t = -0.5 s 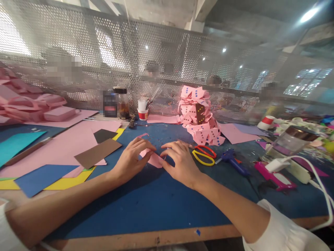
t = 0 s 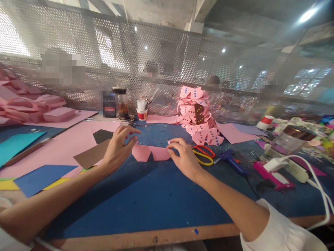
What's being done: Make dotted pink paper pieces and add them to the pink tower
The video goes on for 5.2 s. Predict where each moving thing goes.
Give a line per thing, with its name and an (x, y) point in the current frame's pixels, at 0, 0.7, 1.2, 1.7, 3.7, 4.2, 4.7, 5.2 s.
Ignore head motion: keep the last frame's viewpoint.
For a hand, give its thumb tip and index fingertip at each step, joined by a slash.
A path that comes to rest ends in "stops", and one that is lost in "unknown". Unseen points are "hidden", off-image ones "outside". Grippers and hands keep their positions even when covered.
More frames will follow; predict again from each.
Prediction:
notched pink paper strip: (152, 151) (153, 152) (153, 153) (154, 154) hidden hidden (151, 142) (149, 142)
blue hot glue gun: (231, 159) (231, 159) (231, 159) (231, 159) (229, 156) (239, 152) (227, 134) (190, 128)
left hand: (137, 137)/(141, 134) (138, 142)/(141, 143) (139, 143)/(142, 144) (141, 144)/(141, 148) unknown
right hand: (170, 150)/(167, 150) (171, 150)/(167, 151) (171, 149)/(167, 150) (183, 145)/(181, 144) (230, 160)/(235, 155) (237, 154)/(239, 150) (219, 142)/(212, 143) (185, 138)/(183, 137)

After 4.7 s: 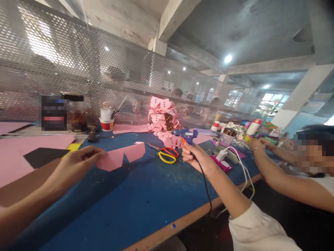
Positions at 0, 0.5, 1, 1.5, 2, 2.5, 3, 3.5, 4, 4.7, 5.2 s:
notched pink paper strip: (122, 154) (120, 154) (123, 155) (123, 155) (123, 155) (124, 156) (124, 157) (124, 156) (124, 156) (119, 149) (107, 149)
blue hot glue gun: (189, 137) (163, 134) (156, 149) (153, 154) (152, 156) (151, 157) (150, 157) (151, 157) (151, 157) (158, 146) (156, 142)
right hand: (185, 144)/(181, 145) (159, 144)/(157, 144) (152, 161)/(153, 160) (150, 164)/(153, 163) (149, 166)/(154, 165) (149, 167)/(156, 165) (149, 166)/(157, 165) (149, 165)/(158, 166) (149, 165)/(157, 165) (152, 156)/(152, 158) (153, 153)/(154, 155)

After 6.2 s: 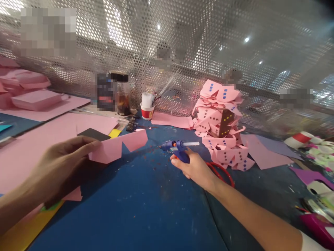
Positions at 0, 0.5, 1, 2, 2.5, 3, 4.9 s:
notched pink paper strip: (120, 144) (119, 144) (120, 145) (127, 153) (128, 155) (128, 155) hidden
blue hot glue gun: (176, 148) (174, 149) (175, 147) (166, 159) stops
left hand: (102, 145)/(100, 149) (101, 146)/(99, 149) (100, 145)/(99, 148) (106, 153)/(107, 155) (107, 155)/(107, 157) (108, 154)/(107, 158) unknown
right hand: (173, 159)/(173, 160) (172, 159)/(173, 162) (172, 158)/(172, 160) (160, 173)/(159, 170) stops

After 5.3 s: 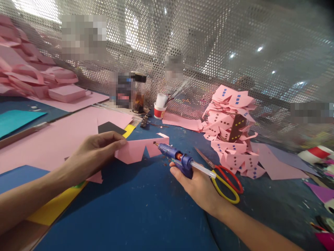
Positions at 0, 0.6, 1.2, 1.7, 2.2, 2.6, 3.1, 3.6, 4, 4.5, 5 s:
notched pink paper strip: (143, 148) (143, 147) (143, 147) (143, 147) (143, 147) (142, 147) (142, 147) (142, 147) (142, 146) (141, 144) (134, 134)
blue hot glue gun: (177, 156) (178, 157) (177, 157) (178, 157) (177, 157) (176, 158) (176, 158) (175, 158) (181, 156) (184, 152) (184, 149)
left hand: (127, 143)/(123, 148) (127, 141)/(124, 146) (128, 141)/(124, 147) (128, 141)/(124, 147) (129, 141)/(124, 147) (129, 141)/(124, 146) (128, 141)/(124, 147) (128, 141)/(124, 147) (128, 141)/(124, 146) (125, 139)/(122, 144) (118, 132)/(116, 135)
right hand: (174, 168)/(172, 166) (174, 167)/(175, 171) (173, 168)/(177, 173) (173, 168)/(176, 174) (173, 169)/(176, 173) (173, 169)/(176, 173) (173, 169)/(175, 171) (173, 169)/(175, 171) (175, 167)/(178, 173) (175, 163)/(175, 166) (176, 159)/(177, 165)

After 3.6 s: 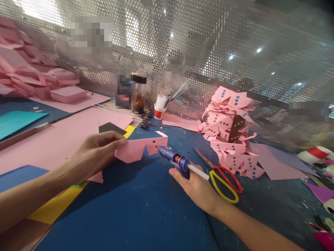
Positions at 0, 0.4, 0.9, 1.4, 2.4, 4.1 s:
notched pink paper strip: (142, 147) (143, 146) (141, 144) (135, 134) (130, 132) (133, 135)
blue hot glue gun: (175, 158) (181, 156) (184, 152) (184, 149) (170, 142) (176, 144)
left hand: (129, 141)/(125, 147) (129, 141)/(125, 146) (126, 139)/(123, 144) (118, 132)/(117, 136) (115, 131)/(114, 135) (118, 133)/(116, 138)
right hand: (173, 169)/(175, 171) (175, 167)/(178, 173) (175, 163)/(175, 166) (176, 159)/(176, 165) (167, 153)/(170, 156) (169, 153)/(169, 159)

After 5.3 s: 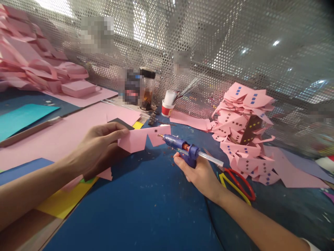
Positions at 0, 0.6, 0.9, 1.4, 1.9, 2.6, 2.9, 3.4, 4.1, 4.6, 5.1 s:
right hand: (176, 158)/(176, 159) (176, 158)/(175, 158) (176, 159)/(175, 159) (176, 160)/(175, 159) (176, 159)/(175, 158) (175, 159)/(175, 161) (177, 158)/(176, 158) (176, 159)/(177, 163) (176, 159)/(178, 166) stops

